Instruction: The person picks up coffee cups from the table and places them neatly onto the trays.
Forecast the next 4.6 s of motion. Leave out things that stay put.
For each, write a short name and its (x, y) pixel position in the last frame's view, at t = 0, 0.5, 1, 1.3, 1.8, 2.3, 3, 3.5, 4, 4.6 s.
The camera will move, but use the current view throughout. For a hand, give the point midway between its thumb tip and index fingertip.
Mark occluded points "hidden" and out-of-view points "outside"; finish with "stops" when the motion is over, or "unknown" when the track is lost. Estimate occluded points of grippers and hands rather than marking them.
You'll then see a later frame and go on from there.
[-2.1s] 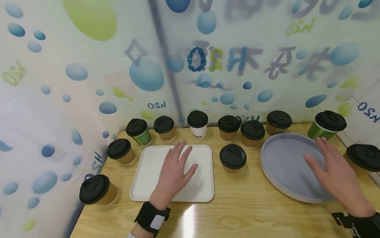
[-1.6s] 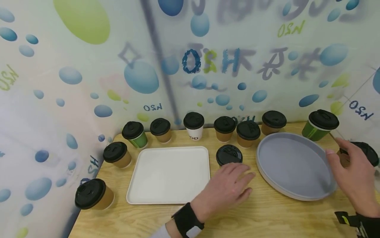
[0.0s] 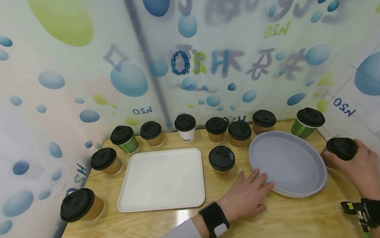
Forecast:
brown paper cup with black lid: (339, 151) (349, 146) (319, 148) (313, 152) (313, 153) (314, 154) (317, 163) stops
green paper cup with black lid: (307, 122) (307, 122) (307, 122) (307, 122) (307, 122) (307, 122) (307, 122) (307, 122) (307, 122) (320, 119)
left hand: (268, 197) (267, 197) (267, 196) (263, 184) (262, 182) (261, 182) (256, 176) (264, 189) (258, 183) (258, 183)
right hand: (343, 147) (357, 141) (321, 143) (315, 145) (314, 147) (315, 147) (342, 137) (325, 124) (310, 115) (324, 112)

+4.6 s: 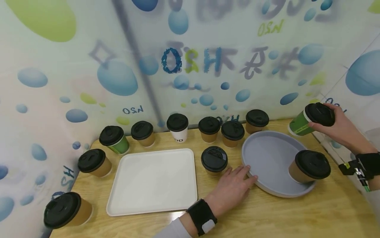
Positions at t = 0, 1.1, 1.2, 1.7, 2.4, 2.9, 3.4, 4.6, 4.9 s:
green paper cup with black lid: (312, 119) (293, 137) stops
left hand: (251, 184) (255, 190) (255, 190) (255, 190) (256, 191) (255, 191) (253, 194) (193, 179) (193, 178)
right hand: (316, 112) (293, 131) (293, 131) (295, 129) (337, 142) (323, 138) (290, 143) (215, 157) (215, 157)

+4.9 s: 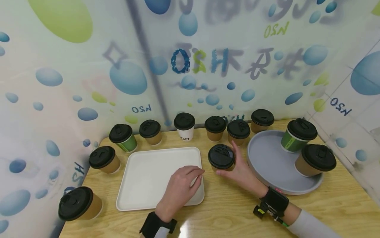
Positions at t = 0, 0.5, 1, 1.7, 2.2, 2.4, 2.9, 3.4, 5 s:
brown paper cup with black lid: (221, 159) (221, 159) (224, 155) (259, 145) (268, 138) (270, 136) (271, 135) (271, 135) (295, 134)
left hand: (200, 174) (198, 173) (198, 173) (206, 175) (207, 175) (208, 175) (208, 176) (209, 177) (236, 175)
right hand: (222, 155) (217, 159) (218, 155) (249, 144) (258, 135) (261, 132) (260, 132) (263, 135) (259, 178)

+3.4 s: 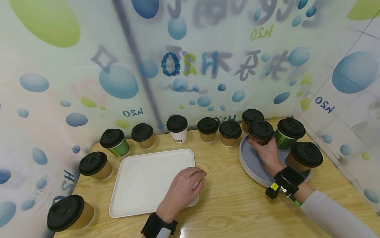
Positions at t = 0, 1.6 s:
brown paper cup with black lid: (261, 134) (281, 132)
left hand: (202, 178) (229, 175)
right hand: (254, 134) (251, 176)

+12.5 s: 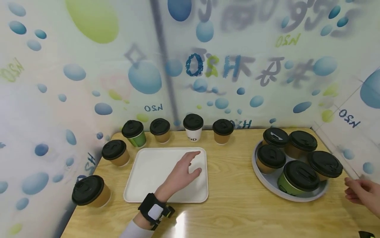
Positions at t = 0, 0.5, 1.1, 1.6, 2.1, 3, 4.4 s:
brown paper cup with black lid: (223, 131) (223, 131) (222, 130) (221, 130) (217, 133) (196, 148) (195, 148)
left hand: (197, 160) (196, 185) (197, 205) (195, 202) (195, 204) (193, 203) (174, 163)

